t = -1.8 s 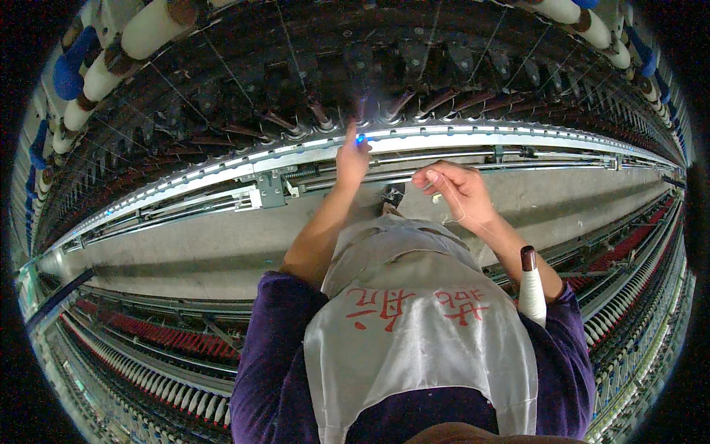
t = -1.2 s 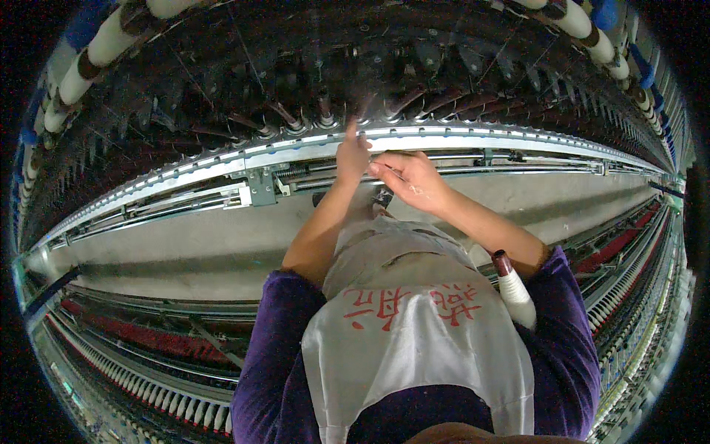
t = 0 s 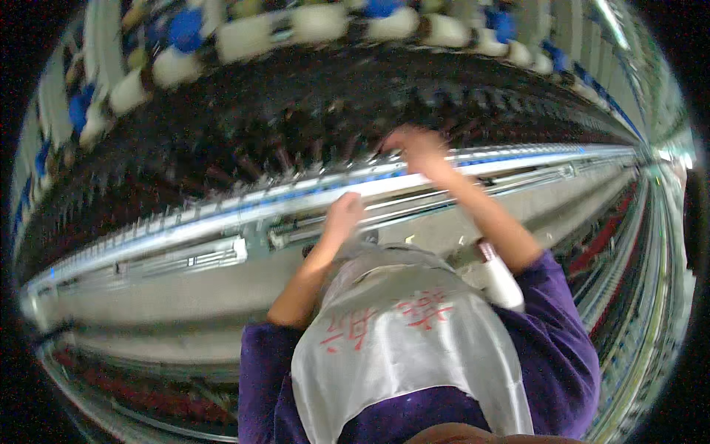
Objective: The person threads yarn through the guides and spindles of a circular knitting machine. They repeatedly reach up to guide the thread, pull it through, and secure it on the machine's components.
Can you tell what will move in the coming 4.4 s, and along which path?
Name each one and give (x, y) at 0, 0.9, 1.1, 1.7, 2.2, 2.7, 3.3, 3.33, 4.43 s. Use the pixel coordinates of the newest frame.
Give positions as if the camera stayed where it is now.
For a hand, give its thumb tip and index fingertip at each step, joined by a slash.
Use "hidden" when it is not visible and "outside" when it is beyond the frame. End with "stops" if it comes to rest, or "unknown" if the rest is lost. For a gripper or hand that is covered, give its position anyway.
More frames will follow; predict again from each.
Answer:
white yarn bobbin with maroon tip: (500, 277) (465, 319) (453, 319) (589, 343) (628, 308) (590, 287) (506, 270) (505, 270) (481, 293)
left hand: (358, 203)/(358, 195) (393, 282)/(417, 267) (406, 288)/(431, 267) outside outside (514, 245)/(515, 206) (507, 280)/(514, 260) (505, 280)/(514, 259) (454, 287)/(458, 281)
right hand: (398, 144)/(387, 133) (459, 50)/(456, 54) (456, 25)/(466, 26) (673, 281)/(669, 257) (650, 235)/(655, 231) (606, 113)/(610, 111) outside outside (414, 63)/(420, 62)

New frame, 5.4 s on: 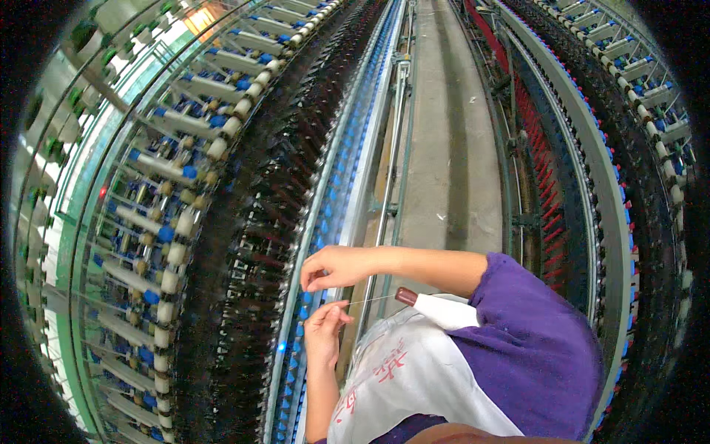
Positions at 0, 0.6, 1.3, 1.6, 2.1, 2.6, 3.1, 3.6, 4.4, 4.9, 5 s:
white yarn bobbin with maroon tip: (439, 309) (526, 161) outside outside (438, 12) (417, 10) (423, 25) (440, 62) (425, 44) (395, 6) (395, 5)
nearly empty maroon bobbin tube: hidden hidden hidden hidden hidden (355, 42) (355, 42) (355, 42) (347, 27) (351, 22) (354, 23)
left hand: (337, 308)/(345, 304) (520, 153)/(528, 155) (477, 38)/(481, 47) (444, 25)/(448, 28) outside (279, 12)/(274, 13) outside (363, 46)/(351, 50) (348, 23)/(346, 24) (355, 20)/(348, 22) (359, 20)/(352, 22)
right hand: (313, 288)/(308, 286) (534, 40)/(526, 39) outside outside (396, 22)/(398, 22) (378, 27)/(380, 28) (385, 52)/(383, 55) (373, 86)/(373, 91) (380, 68)/(378, 72) (364, 24)/(360, 28) (364, 23)/(361, 26)

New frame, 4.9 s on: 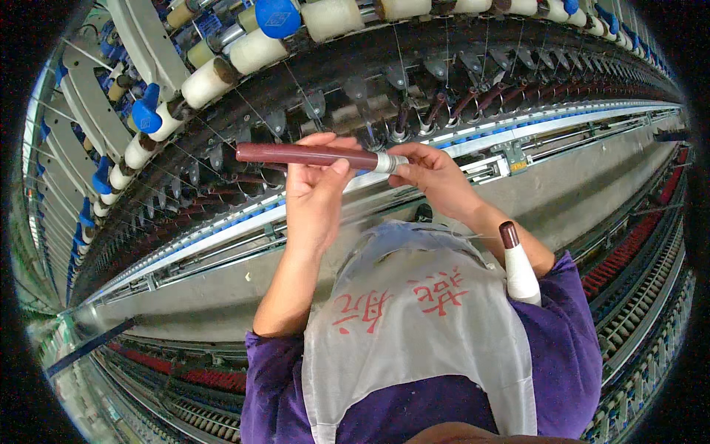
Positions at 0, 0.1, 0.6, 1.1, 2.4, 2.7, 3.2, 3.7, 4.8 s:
white yarn bobbin with maroon tip: (519, 265) (522, 267) (529, 267) (532, 265) (529, 266) (520, 257) (482, 266) (473, 269) (465, 269)
nearly empty maroon bobbin tube: (319, 157) (326, 164) (334, 188) (309, 180) (289, 243) (264, 256) (244, 252) (232, 228) (240, 228)
left hand: (343, 162)/(327, 134) (356, 172)/(344, 143) (358, 184)/(341, 165) (305, 179)/(296, 168) (296, 245)/(290, 240) (261, 249)/(260, 242) (249, 247)/(243, 248) (240, 225)/(231, 222) (250, 227)/(243, 224)
right hand: (396, 167)/(385, 153) (399, 166)/(387, 156) (412, 164)/(415, 164) (448, 134)/(444, 138) (457, 115)/(460, 114) (403, 174)/(405, 171) (382, 157)/(373, 142) (392, 151)/(389, 144) (388, 150)/(384, 145)

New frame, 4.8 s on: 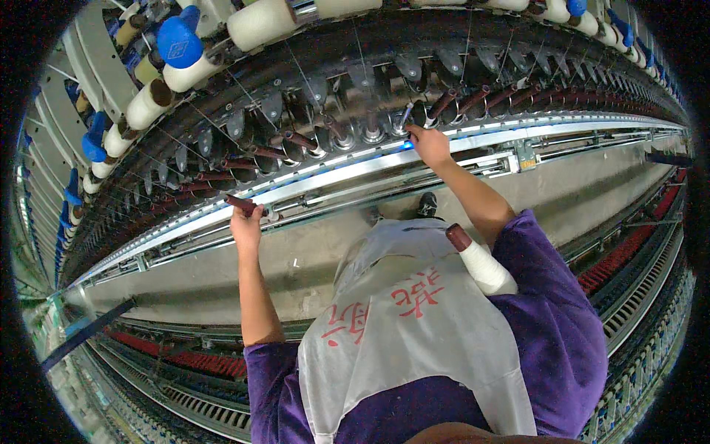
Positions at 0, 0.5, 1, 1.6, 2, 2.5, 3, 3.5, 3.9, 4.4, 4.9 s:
white yarn bobbin with maroon tip: (481, 262) (524, 272) (565, 260) (553, 256) (574, 254) (550, 273) (536, 265) (501, 287) (349, 298) (212, 324) (144, 324)
nearly empty maroon bobbin tube: (247, 208) (376, 137) (411, 106) (372, 120) (372, 120) (372, 120) (372, 120) hidden hidden hidden hidden
left hand: (260, 206)/(251, 203) (390, 137)/(387, 120) (415, 97)/(400, 100) (391, 160)/(397, 169) (381, 194)/(382, 203) (318, 229)/(321, 230) (325, 254)/(327, 256) (344, 267)/(343, 257) (316, 340)/(300, 313) (171, 349)/(174, 343) (171, 367)/(173, 361)
right hand: (412, 135)/(408, 129) (417, 189)/(416, 186) (463, 200)/(459, 198) (437, 48)/(435, 52) (456, 117)/(458, 119) outside outside (369, 132)/(371, 129) (246, 312)/(245, 307) (189, 342)/(191, 341) (164, 363)/(168, 364)

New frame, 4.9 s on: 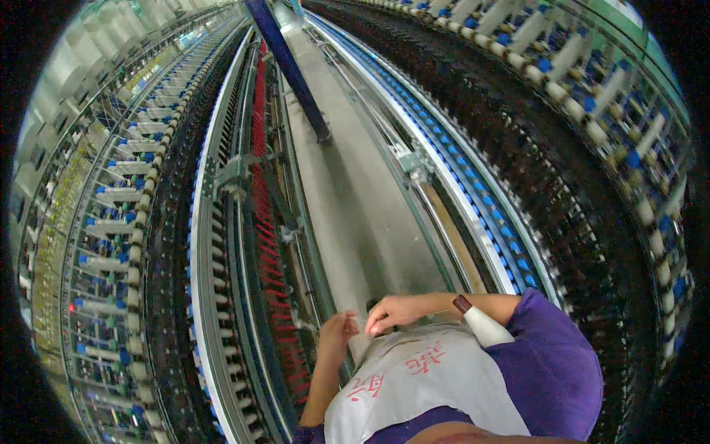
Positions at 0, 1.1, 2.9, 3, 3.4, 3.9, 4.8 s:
white yarn bobbin with maroon tip: (483, 322) (377, 93) (340, 98) (340, 95) (341, 94) (337, 90) (342, 37)
left hand: (342, 312)/(353, 311) (319, 99)/(321, 100) outside outside outside (347, 31)/(351, 33) (371, 54)/(372, 55)
right hand: (376, 331)/(368, 329) (327, 95)/(324, 97) (353, 81)/(355, 84) (353, 80)/(355, 83) (354, 81)/(355, 82) (356, 80)/(358, 83) (363, 43)/(363, 45)

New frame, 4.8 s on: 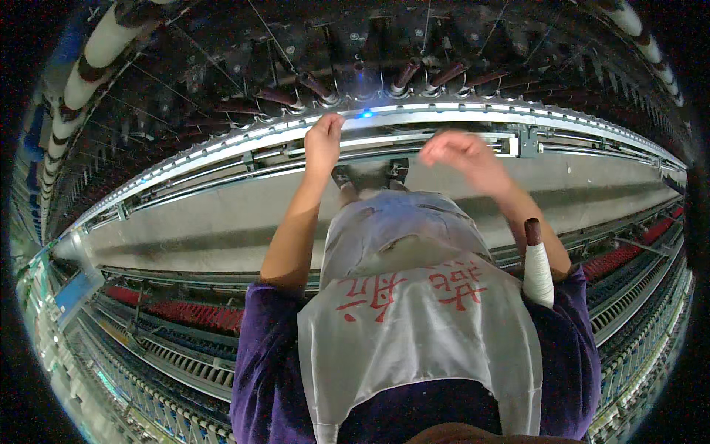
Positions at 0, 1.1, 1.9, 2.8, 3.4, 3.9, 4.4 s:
white yarn bobbin with maroon tip: (538, 266) (541, 269) (532, 260) (554, 278) (549, 283) (533, 268) (508, 257)
left hand: (341, 119)/(340, 119) (361, 114)/(365, 103) (349, 72)/(356, 69) (359, 142)/(351, 123) (373, 118)/(356, 95) (376, 118)/(363, 96) (380, 162)/(383, 151)
right hand: (436, 158)/(424, 155) (498, 123)/(486, 127) (400, 132)/(392, 136) (528, 167)/(500, 166) (520, 180)/(492, 181) (411, 146)/(406, 141) (390, 135)/(386, 132)

